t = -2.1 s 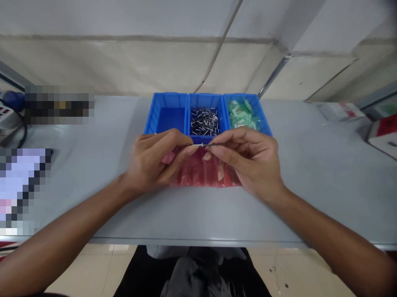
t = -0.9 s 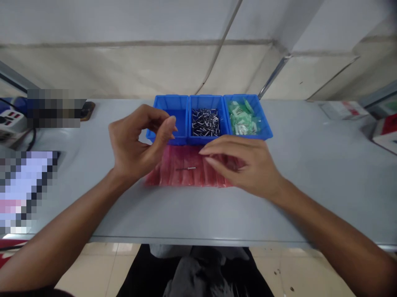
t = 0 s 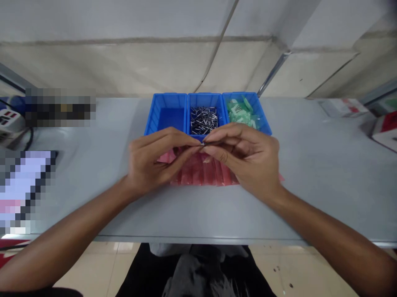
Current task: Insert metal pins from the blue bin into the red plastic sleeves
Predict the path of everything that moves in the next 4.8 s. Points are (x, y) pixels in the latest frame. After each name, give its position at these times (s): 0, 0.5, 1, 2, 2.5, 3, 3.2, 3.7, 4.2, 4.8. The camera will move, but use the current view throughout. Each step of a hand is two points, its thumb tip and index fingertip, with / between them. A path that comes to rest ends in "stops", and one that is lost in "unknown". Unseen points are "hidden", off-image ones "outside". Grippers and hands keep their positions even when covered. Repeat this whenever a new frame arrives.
red plastic sleeve bag: (208, 170) (208, 170) (208, 170) (208, 170) (208, 170) (208, 170) (205, 166) (209, 166) (205, 165) (219, 165)
left hand: (198, 151)/(204, 148) (194, 148)/(192, 151) (198, 150)/(196, 153) (189, 141)/(195, 134) (191, 141)/(196, 135) (191, 140)/(196, 135) (189, 141)/(197, 134) (177, 135)/(193, 132) (178, 134)/(193, 132) (202, 165)/(212, 162)
right hand: (207, 151)/(210, 142) (208, 152)/(210, 138) (212, 145)/(210, 130) (249, 157)/(236, 153) (237, 157)/(222, 151) (225, 158)/(210, 157) (242, 153)/(223, 149) (230, 150)/(224, 154) (237, 158)/(224, 155) (273, 175)/(257, 155)

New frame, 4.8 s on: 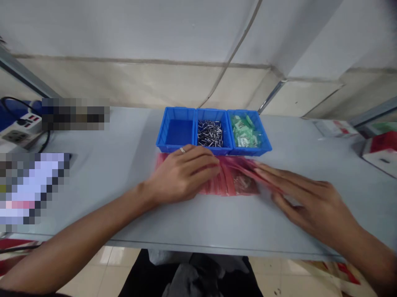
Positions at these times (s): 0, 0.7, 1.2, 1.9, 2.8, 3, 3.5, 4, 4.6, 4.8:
red plastic sleeve bag: (225, 176) (216, 168) (214, 169) (221, 179) stops
metal rivet pin: (197, 180) (197, 180) (197, 180) hidden hidden hidden hidden (193, 168) (204, 160) (209, 157)
left hand: (209, 175)/(218, 173) (238, 206)/(244, 191) (245, 211)/(252, 190) (200, 176)/(203, 165) (194, 179)/(198, 174) (189, 172)/(197, 174) (185, 165)/(193, 167) (194, 165)/(200, 168) (203, 159)/(212, 165) (210, 175)/(216, 179)
right hand: (273, 188)/(259, 168) (264, 198)/(260, 167) (275, 187)/(269, 168) (256, 189)/(244, 177) (210, 164)/(203, 166) (209, 164)/(202, 165) (203, 165)/(200, 166) (220, 151)/(212, 152) (235, 148)/(226, 150) (228, 156)/(221, 158)

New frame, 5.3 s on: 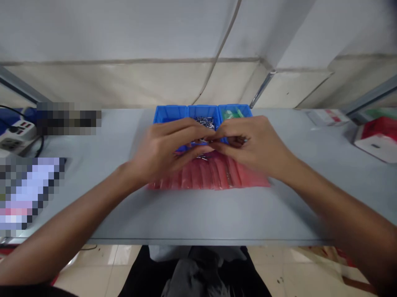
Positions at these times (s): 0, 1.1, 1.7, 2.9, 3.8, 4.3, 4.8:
metal rivet pin: (210, 141) (202, 148) (198, 151) hidden hidden hidden hidden
left hand: (212, 147)/(219, 138) (192, 154)/(192, 145) (185, 153)/(187, 158) (190, 147)/(197, 137) (197, 158)/(197, 157) (194, 157)/(192, 154) (197, 163)/(194, 157)
right hand: (212, 143)/(210, 147) (213, 152)/(218, 147) (210, 156)/(213, 149) (212, 161)/(205, 160) (207, 158)/(207, 157) (209, 157)/(209, 152) (209, 157)/(210, 151)

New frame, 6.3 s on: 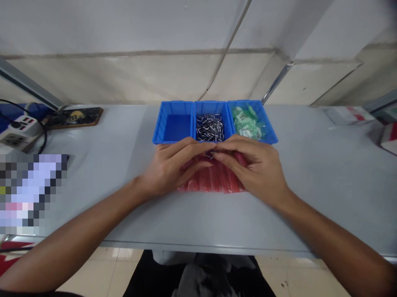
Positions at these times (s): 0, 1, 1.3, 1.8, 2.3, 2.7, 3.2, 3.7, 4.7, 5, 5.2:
metal rivet pin: (213, 150) (209, 156) (208, 156) (210, 155) hidden hidden hidden hidden hidden hidden hidden
left hand: (211, 164)/(217, 148) (207, 163)/(205, 157) (201, 156)/(196, 161) (205, 160)/(199, 160) (188, 141)/(189, 152) (192, 146)/(190, 156) (206, 160)/(209, 154) (204, 154)/(202, 156) (203, 159)/(200, 158) (200, 158)/(197, 160) (189, 145)/(195, 152)
right hand: (216, 154)/(210, 151) (218, 159)/(219, 153) (217, 158)/(220, 151) (218, 161)/(220, 156) (219, 160)/(205, 159) (221, 162)/(207, 158) (218, 156)/(212, 144) (212, 166)/(213, 150) (216, 158)/(219, 154) (215, 159)/(219, 156) (233, 137)/(230, 128)

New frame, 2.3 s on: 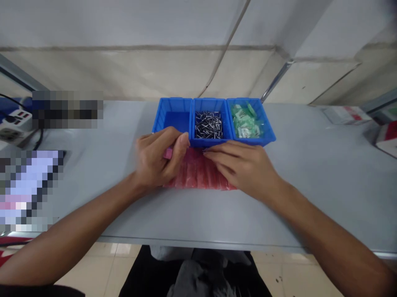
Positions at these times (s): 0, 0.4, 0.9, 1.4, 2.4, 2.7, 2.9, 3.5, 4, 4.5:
left hand: (186, 138)/(187, 149) (190, 143)/(188, 153) (203, 158)/(206, 152) (202, 151)/(199, 153) (200, 157)/(197, 156) (198, 155)/(194, 157) (187, 142)/(192, 149) (191, 142)/(202, 137) (205, 159)/(206, 152) (200, 151)/(198, 151)
right hand: (217, 158)/(203, 157) (219, 160)/(205, 156) (215, 154)/(209, 142) (209, 163)/(210, 147) (214, 156)/(216, 151) (212, 156)/(216, 153) (230, 135)/(228, 126) (210, 156)/(198, 149) (211, 151)/(215, 151) (216, 151)/(218, 146)

